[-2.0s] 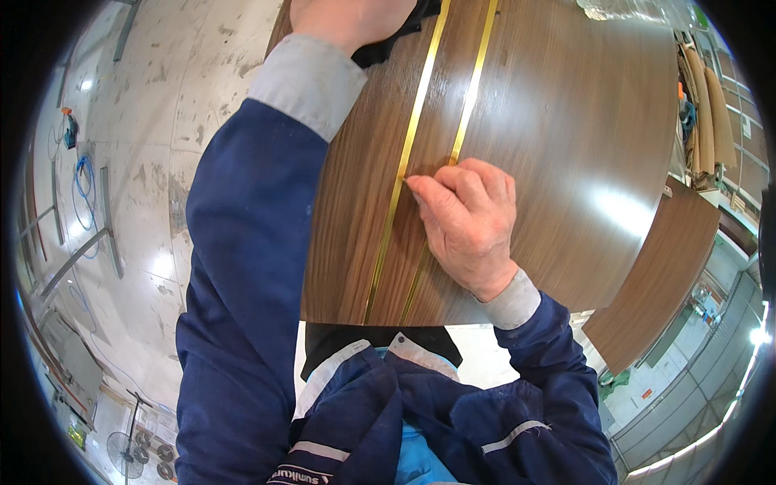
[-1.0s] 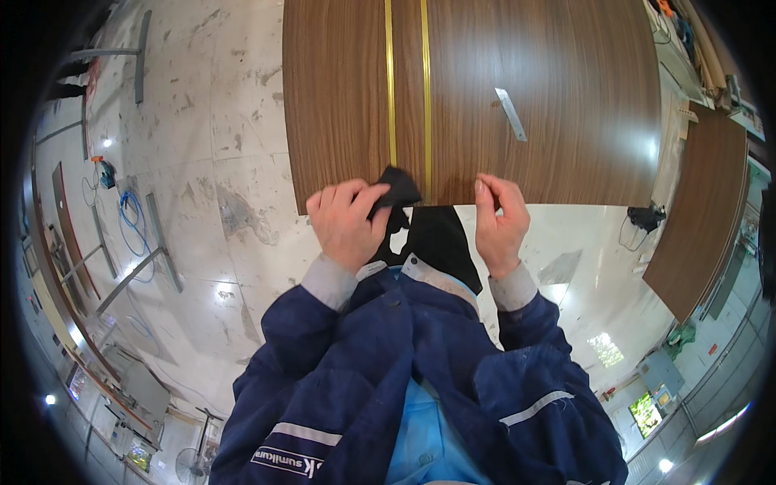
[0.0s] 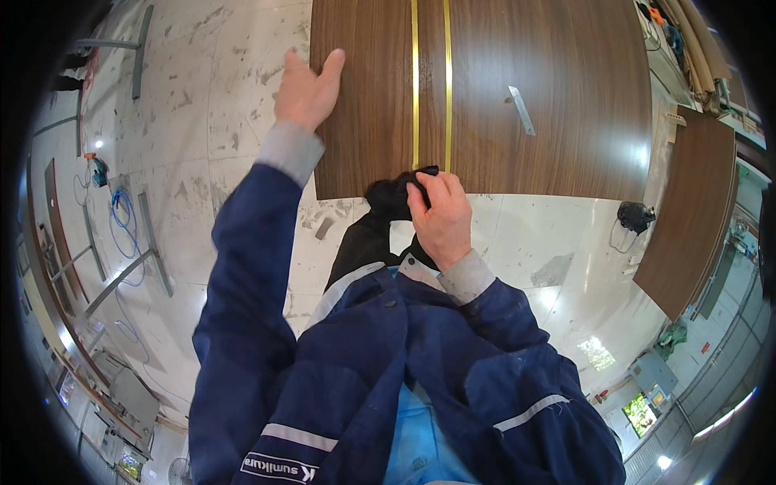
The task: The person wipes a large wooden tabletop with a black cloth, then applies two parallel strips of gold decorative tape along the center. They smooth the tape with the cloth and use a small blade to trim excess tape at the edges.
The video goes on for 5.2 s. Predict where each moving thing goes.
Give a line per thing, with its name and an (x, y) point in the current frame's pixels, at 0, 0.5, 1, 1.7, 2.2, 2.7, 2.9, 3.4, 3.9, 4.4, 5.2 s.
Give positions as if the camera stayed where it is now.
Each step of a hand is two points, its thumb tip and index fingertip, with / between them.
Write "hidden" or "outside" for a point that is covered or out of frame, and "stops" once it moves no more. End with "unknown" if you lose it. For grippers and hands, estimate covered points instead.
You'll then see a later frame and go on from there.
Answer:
black cloth: (398, 194) (396, 189) (389, 201) (389, 195) (389, 193) (389, 202) (387, 207) (395, 191) (401, 209) (397, 195) (419, 54)
left hand: (331, 55)/(287, 52) (335, 40)/(301, 49) (336, 37)/(305, 51) stops
right hand: (411, 183)/(420, 171) (408, 181)/(409, 166) (397, 200)/(406, 175) (381, 213)/(411, 170) (381, 215)/(411, 170) (383, 222)/(410, 177) (385, 226)/(411, 183) (389, 214)/(405, 175) (412, 207)/(421, 200) (411, 170)/(422, 172) (422, 4)/(436, 9)

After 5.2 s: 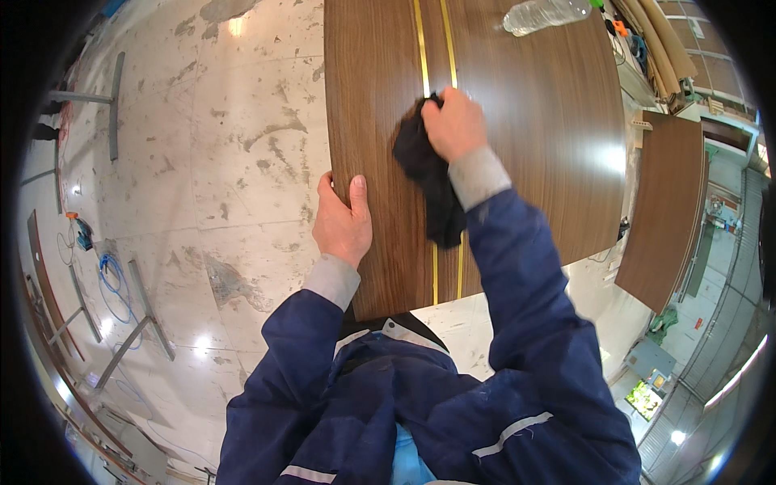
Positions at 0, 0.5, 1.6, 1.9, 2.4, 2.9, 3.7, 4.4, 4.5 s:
black cloth: (427, 167) (440, 141) (439, 249) (442, 175) (438, 120) (438, 101) (427, 116) (420, 243) (417, 256)
right hand: (430, 112)/(441, 113) (432, 84)/(446, 89) (438, 186)/(451, 182) (434, 120)/(448, 119) (426, 64)/(441, 65) (423, 45)/(438, 42) (419, 55)/(436, 53) (424, 176)/(437, 172) (426, 206)/(439, 202)

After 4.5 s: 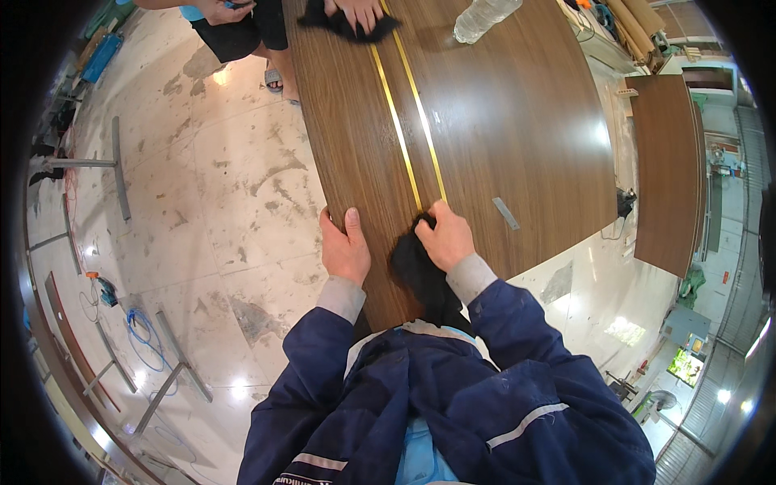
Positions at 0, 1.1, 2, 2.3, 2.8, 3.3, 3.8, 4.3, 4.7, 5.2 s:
black cloth: (420, 267) (392, 100) (416, 226) (405, 234) (436, 289) (424, 269) (422, 275) (416, 229) stops
small metal blade: (506, 213) (506, 213) (506, 213) (506, 213) (506, 213) (506, 213) (505, 215) (496, 212) (438, 143) (412, 112)
left hand: (350, 208)/(328, 205) (354, 213)/(331, 212) (342, 208)/(319, 205) (339, 209)/(318, 206) (339, 211)/(315, 210) (349, 211)/(309, 204) (398, 245)/(398, 224) (404, 186)/(361, 161) stops
right hand: (419, 221)/(431, 215) (368, 50)/(386, 43) (414, 231)/(424, 208) (405, 228)/(408, 202) (439, 283)/(445, 267) (427, 265)/(432, 247) (499, 223)/(506, 212) (498, 221)/(500, 214) (448, 148)/(443, 141) (417, 118)/(411, 106)

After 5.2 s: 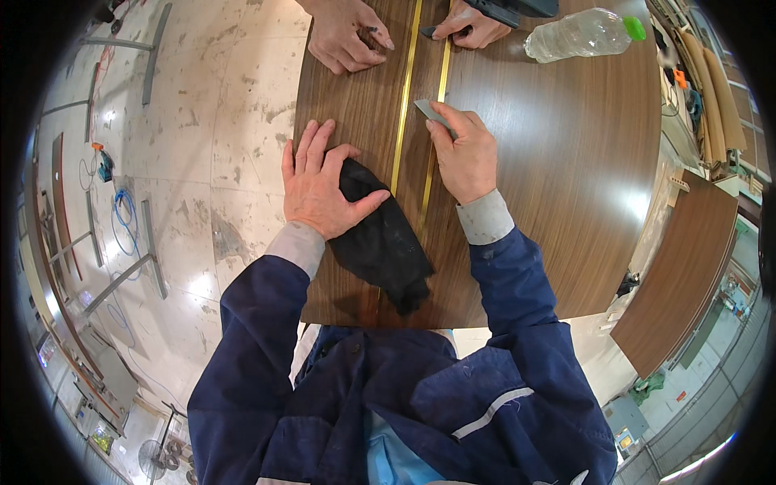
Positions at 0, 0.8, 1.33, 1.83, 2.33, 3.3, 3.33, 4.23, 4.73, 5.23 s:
small metal blade: (430, 113) (419, 113) (418, 113) (415, 127) (414, 137) (420, 106) (420, 100) (417, 120) (421, 105) (419, 104)
right hand: (434, 122)/(434, 106) (425, 128)/(424, 110) (425, 129)/(425, 113) (424, 139)/(422, 123) (421, 152)/(421, 136) (427, 119)/(427, 104) (427, 116)/(426, 102) (424, 129)/(424, 114) (427, 121)/(425, 107) (426, 120)/(424, 106)

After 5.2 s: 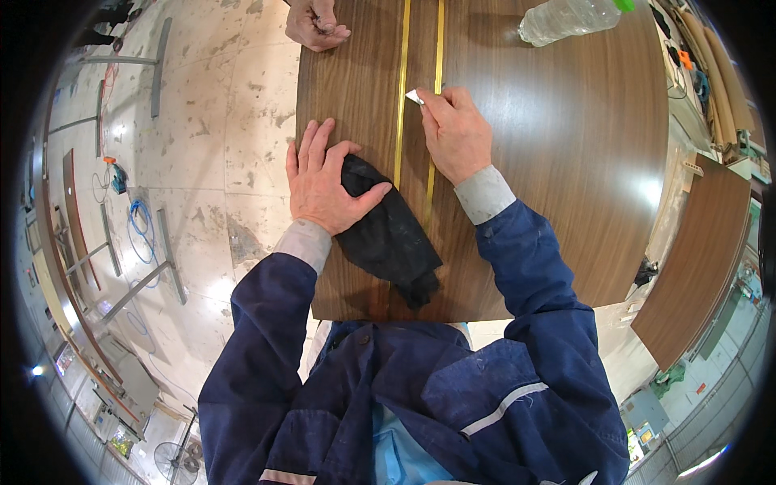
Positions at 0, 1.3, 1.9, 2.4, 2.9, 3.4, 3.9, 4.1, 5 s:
black cloth: (388, 232) (407, 175) (427, 145) (432, 162) (384, 286) stops
small metal blade: (416, 97) (495, 169) (495, 164) (499, 166) (432, 115) (422, 99) (420, 96) (419, 101) (416, 134)
left hand: (381, 186)/(352, 148) (386, 136)/(371, 124) (386, 125)/(377, 118) (392, 150)/(393, 138) (353, 264)/(355, 255) stops
right hand: (425, 113)/(421, 99) (490, 174)/(503, 160) (489, 173)/(503, 161) (494, 170)/(506, 158) (440, 126)/(442, 111) (427, 108)/(427, 97) (428, 109)/(427, 96) (427, 111)/(426, 98) (425, 143)/(424, 132)

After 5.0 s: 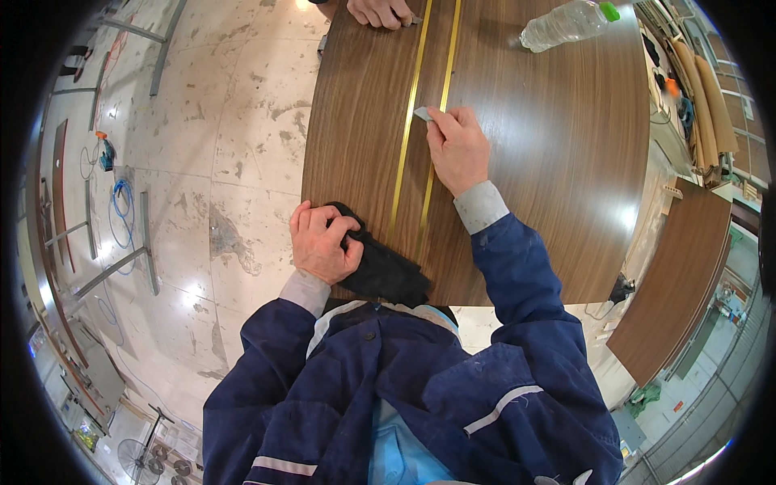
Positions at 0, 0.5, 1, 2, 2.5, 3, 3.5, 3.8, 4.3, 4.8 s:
black cloth: (380, 264) (380, 265) (365, 290) (414, 109) (428, 126) (448, 235) (470, 236) (460, 116) (462, 139) (438, 240)
small metal blade: (423, 114) (414, 169) (402, 228) (521, 218) (504, 222) (471, 231) (360, 136) (346, 143) (313, 150) (334, 169)
left hand: (348, 238)/(353, 227) (347, 236)/(351, 227) (344, 268)/(350, 262) (402, 103)/(372, 69) (405, 130)/(403, 100) (459, 244)/(453, 219) (354, 143)/(353, 140) (341, 149)/(342, 143) (310, 158)/(312, 152) (328, 177)/(331, 169)
right hand: (431, 123)/(431, 113) (422, 181)/(422, 168) (413, 240)/(411, 228) (516, 219)/(528, 211) (499, 226)/(512, 215) (477, 237)/(469, 229) (411, 234)/(435, 204) (394, 125)/(414, 89) (445, 137)/(441, 110) (438, 237)/(433, 223)

